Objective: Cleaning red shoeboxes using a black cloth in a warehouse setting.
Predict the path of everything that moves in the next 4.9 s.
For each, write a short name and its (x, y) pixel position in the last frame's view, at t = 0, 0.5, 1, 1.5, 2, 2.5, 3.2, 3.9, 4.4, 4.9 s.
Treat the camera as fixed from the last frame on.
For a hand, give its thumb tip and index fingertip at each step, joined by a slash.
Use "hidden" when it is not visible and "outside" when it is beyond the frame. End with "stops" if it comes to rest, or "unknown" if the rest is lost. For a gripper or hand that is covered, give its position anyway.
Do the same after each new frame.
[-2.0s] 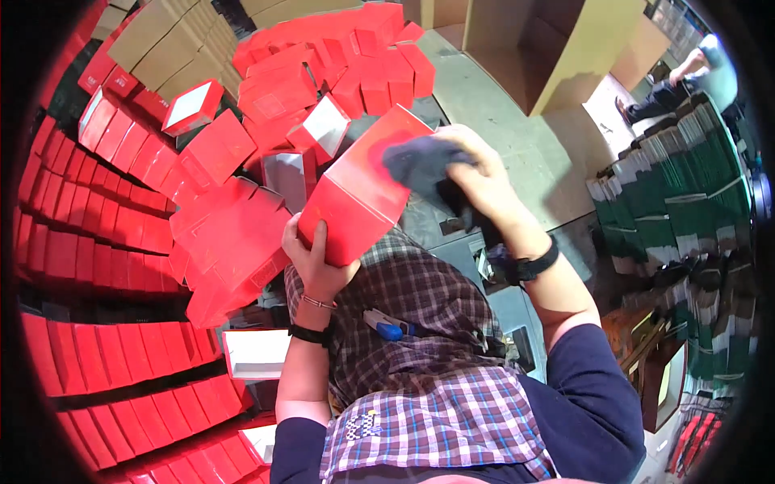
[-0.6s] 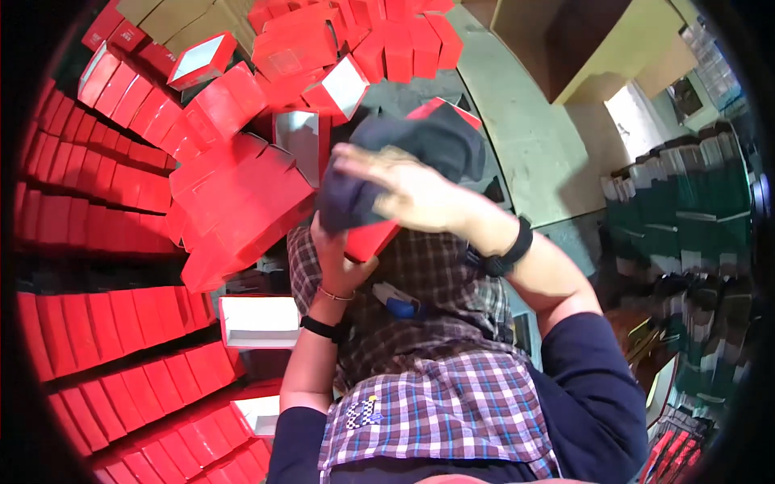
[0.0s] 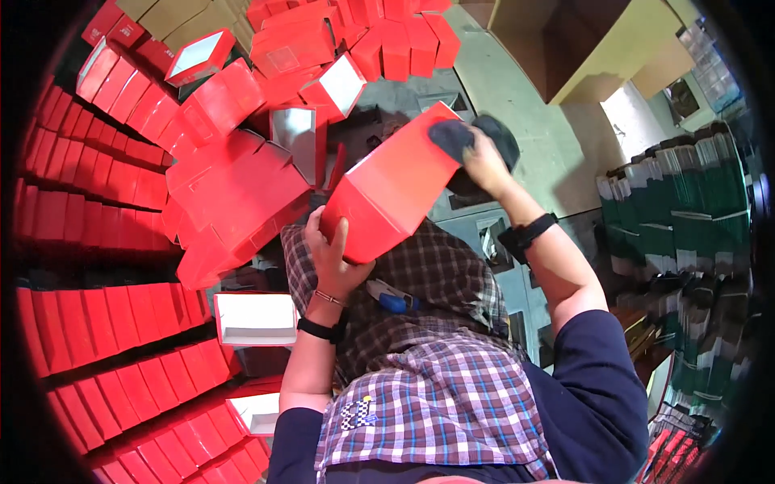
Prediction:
black cloth: (475, 145) (414, 225) (501, 163) (501, 152) (503, 150) (515, 158) (508, 208) (531, 275) (507, 195) (541, 206)
red shoebox with white interior: (394, 184) (410, 219) (237, 213) (252, 403) (280, 409) (284, 407) hidden hidden hidden hidden
red shoebox with white interior: (257, 201) (257, 201) (257, 201) (257, 201) (257, 201) (257, 201) (257, 201) (257, 201) (199, 227) (342, 159)
left hand: (367, 248)/(344, 216) (402, 284)/(422, 271) (273, 276)/(229, 270) (290, 411)/(286, 406) (300, 406)/(302, 400) (310, 412)/(306, 414) (279, 344)/(268, 334) (215, 262)/(208, 252) (161, 272)/(149, 259) (275, 187)/(271, 170)
right hand: (462, 141)/(453, 127) (427, 234)/(400, 211) (525, 144)/(522, 142) (507, 140)/(504, 140) (499, 137)/(496, 134) (519, 149)/(515, 147) (528, 206)/(533, 204) (542, 278)/(546, 277) (516, 210)/(516, 197) (556, 210)/(553, 202)

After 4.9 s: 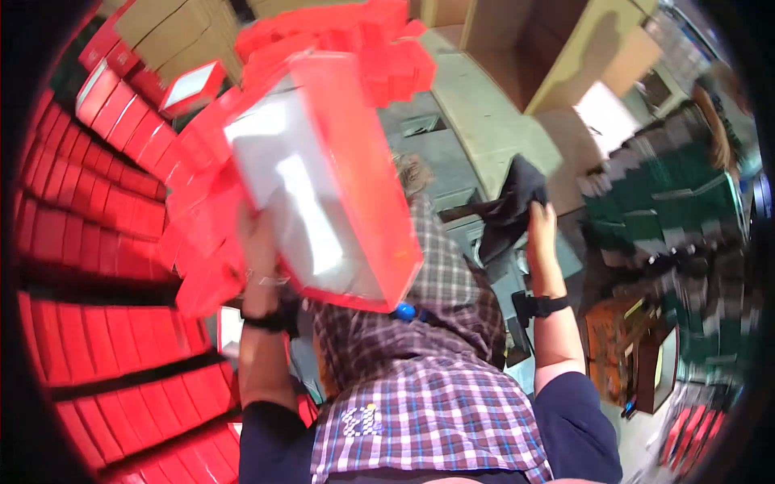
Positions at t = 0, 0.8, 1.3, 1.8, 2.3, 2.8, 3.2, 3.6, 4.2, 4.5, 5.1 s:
black cloth: (515, 203) (424, 198) (450, 94) (490, 144) (498, 153) (455, 161) (506, 158) (476, 197) (419, 125) (436, 108) (430, 175)
red shoebox with white interior: (325, 181) (397, 224) (388, 226) (366, 215) (374, 184) (364, 199) (383, 206) (381, 214) (338, 194) (363, 201) (373, 202)
left hand: (266, 211)/(260, 196) (352, 239)/(355, 217) (338, 222)/(339, 197) (311, 215)/(311, 190) (291, 223)/(295, 205) (325, 233)/(335, 224) (348, 243)/(362, 231) (351, 247)/(361, 236) (283, 237)/(272, 208) (302, 213)/(296, 177) (329, 222)/(315, 185)
right hand: (529, 204)/(526, 197) (427, 222)/(411, 174) (468, 125)/(458, 109) (490, 139)/(486, 116) (511, 125)/(513, 106) (442, 179)/(440, 153) (520, 145)/(507, 144) (477, 196)/(480, 189) (424, 130)/(423, 118) (441, 131)/(444, 106) (416, 212)/(406, 204)

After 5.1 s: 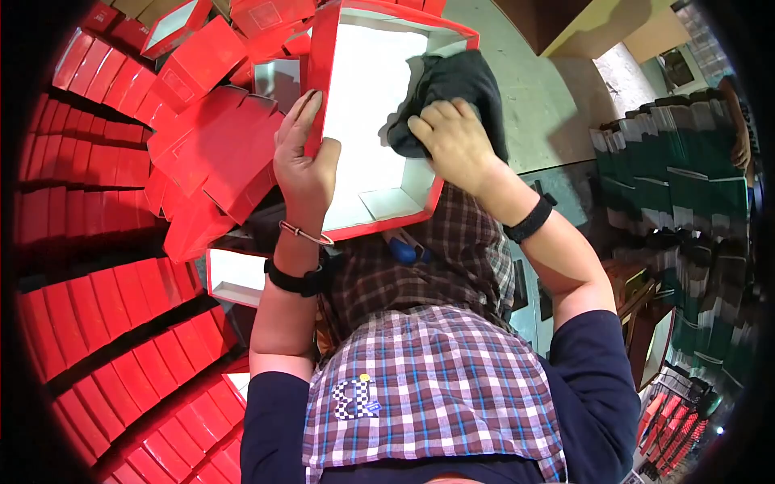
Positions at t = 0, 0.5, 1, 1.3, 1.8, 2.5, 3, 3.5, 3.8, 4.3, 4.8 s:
black cloth: (451, 97) (475, 74) (458, 148) (596, 147) (481, 88) (539, 127) (421, 170) (487, 120) (517, 147) (522, 152) (424, 133)
red shoebox with white interior: (381, 121) (412, 112) (431, 92) (440, 98) (440, 95) (443, 99) (433, 97) (438, 101) (415, 97) (394, 54) (399, 40)
left hand: (327, 141)/(313, 97) (391, 174)/(377, 107) (413, 150)/(396, 94) (424, 132)/(404, 81) (427, 146)/(414, 90) (414, 136)/(403, 86) (399, 157)/(399, 105) (397, 159)/(404, 107) (366, 161)/(355, 105) (383, 159)/(321, 108) (396, 157)/(315, 107)
right hand: (430, 136)/(420, 126) (458, 102)/(452, 87) (424, 205)/(425, 190) (586, 137)/(591, 136) (438, 109)/(441, 80) (548, 140)/(546, 130) (412, 186)/(408, 158) (427, 168)/(420, 157) (516, 191)/(500, 177) (536, 152)/(527, 126) (403, 163)/(406, 133)

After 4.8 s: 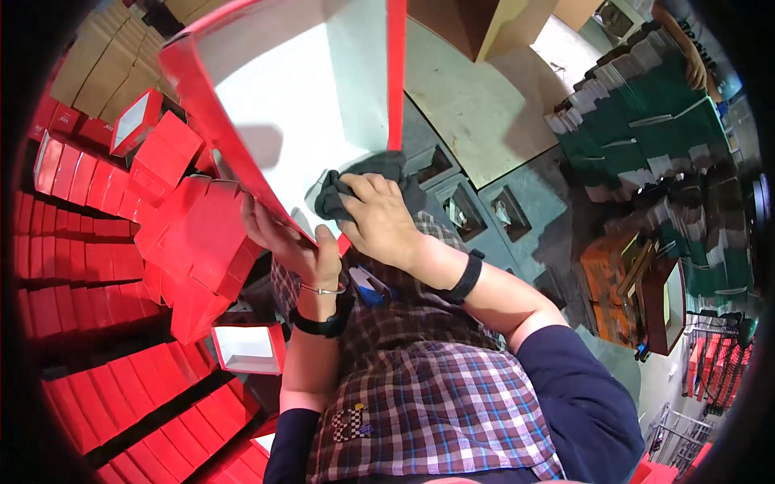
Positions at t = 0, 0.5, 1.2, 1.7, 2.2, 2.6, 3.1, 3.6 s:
black cloth: (363, 185) (361, 170) (445, 126) (321, 131) (434, 96) (404, 60) (373, 176) (398, 150)
red shoebox with white interior: (303, 115) (321, 112) (226, 147) (259, 133) (254, 141) (314, 156) (362, 161) (373, 159)
left hand: (329, 222)/(252, 196) (340, 230)/(279, 204) (241, 197)/(241, 182) (250, 190)/(266, 174) (270, 209)/(236, 190) (302, 209)/(268, 173) (329, 216)/(311, 170) (335, 215)/(330, 162)
right hand: (351, 218)/(347, 189) (367, 187)/(366, 170) (445, 105)/(443, 94) (359, 210)/(331, 193) (465, 58)/(452, 45) outside (361, 171)/(377, 137) (404, 162)/(408, 145)

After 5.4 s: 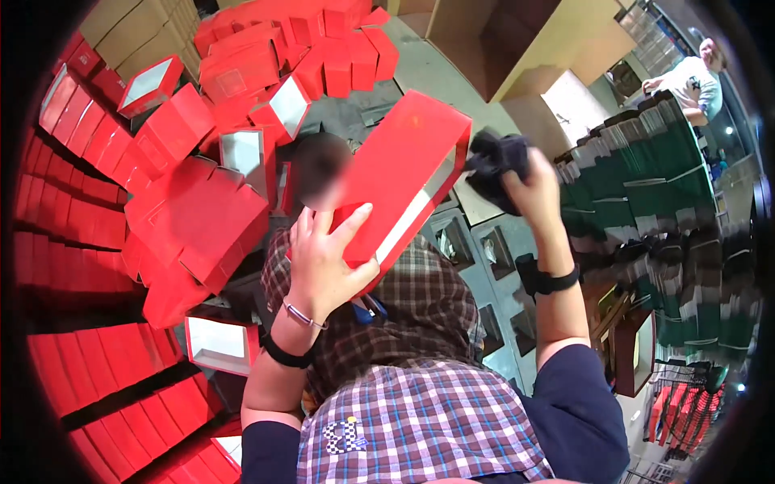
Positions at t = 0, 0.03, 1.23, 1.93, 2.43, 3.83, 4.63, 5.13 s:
black cloth: (499, 167) (515, 156) (543, 136) (378, 226) (437, 187) (376, 179) (270, 267) (303, 207)
red shoebox with white interior: (397, 184) (400, 184) (393, 214) (394, 224) (404, 219) (208, 216) (124, 356) (232, 473)
left hand: (364, 259)/(364, 209) (369, 258)/(369, 209) (378, 295)/(375, 289) (367, 294)/(371, 257) (373, 283)/(389, 247) (198, 297)/(210, 265) (182, 382)/(176, 350) (257, 462)/(255, 449)
right hand: (500, 176)/(501, 156) (508, 168)/(511, 145) (540, 146)/(538, 137) (398, 238)/(390, 217) (442, 198)/(445, 199) (383, 176)/(379, 157) (303, 257)/(275, 243) (321, 196)/(303, 184)

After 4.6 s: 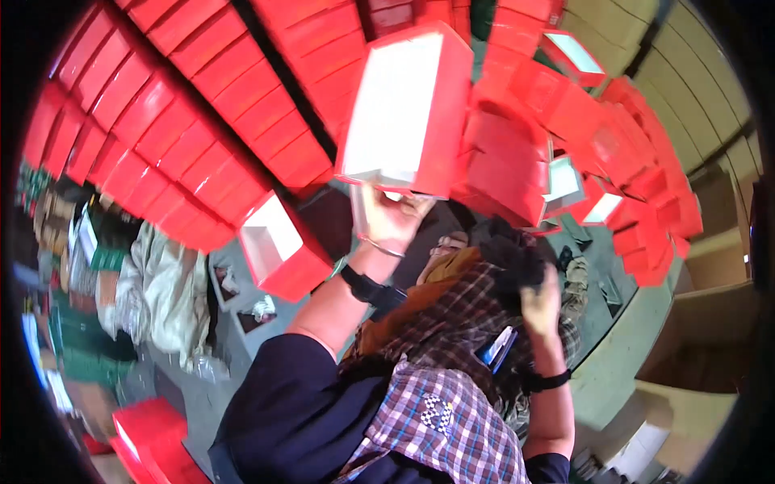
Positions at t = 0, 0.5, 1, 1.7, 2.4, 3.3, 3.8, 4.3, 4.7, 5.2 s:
black cloth: (511, 260) (551, 269) (578, 280) (584, 285) (604, 315) (594, 300) (639, 265) (583, 370) (596, 354) (575, 322)
red shoebox with white interior: (403, 111) (244, 221) (260, 222) (267, 227) (274, 228) stops
red shoebox with white interior: (363, 212) (363, 212) (363, 212) (363, 212) (376, 180) (443, 148) (603, 270) (625, 296) (616, 316) (620, 316)
left hand: (374, 178)/(402, 167) (263, 248)/(278, 244) (273, 251)/(265, 240) (287, 266)/(285, 262) (359, 242)/(357, 230) (410, 171)/(418, 165) (558, 267)/(566, 254) (546, 297)/(549, 289) (532, 308)/(534, 305) (519, 333)/(534, 321)
right hand: (527, 288)/(535, 261) (564, 283)/(570, 265) (592, 297)/(597, 283) (594, 301)/(599, 288) (614, 329)/(621, 319) (602, 317)/(614, 306) (632, 279)/(655, 256) (594, 369)/(604, 361) (590, 366)/(606, 352) (538, 344)/(566, 323)

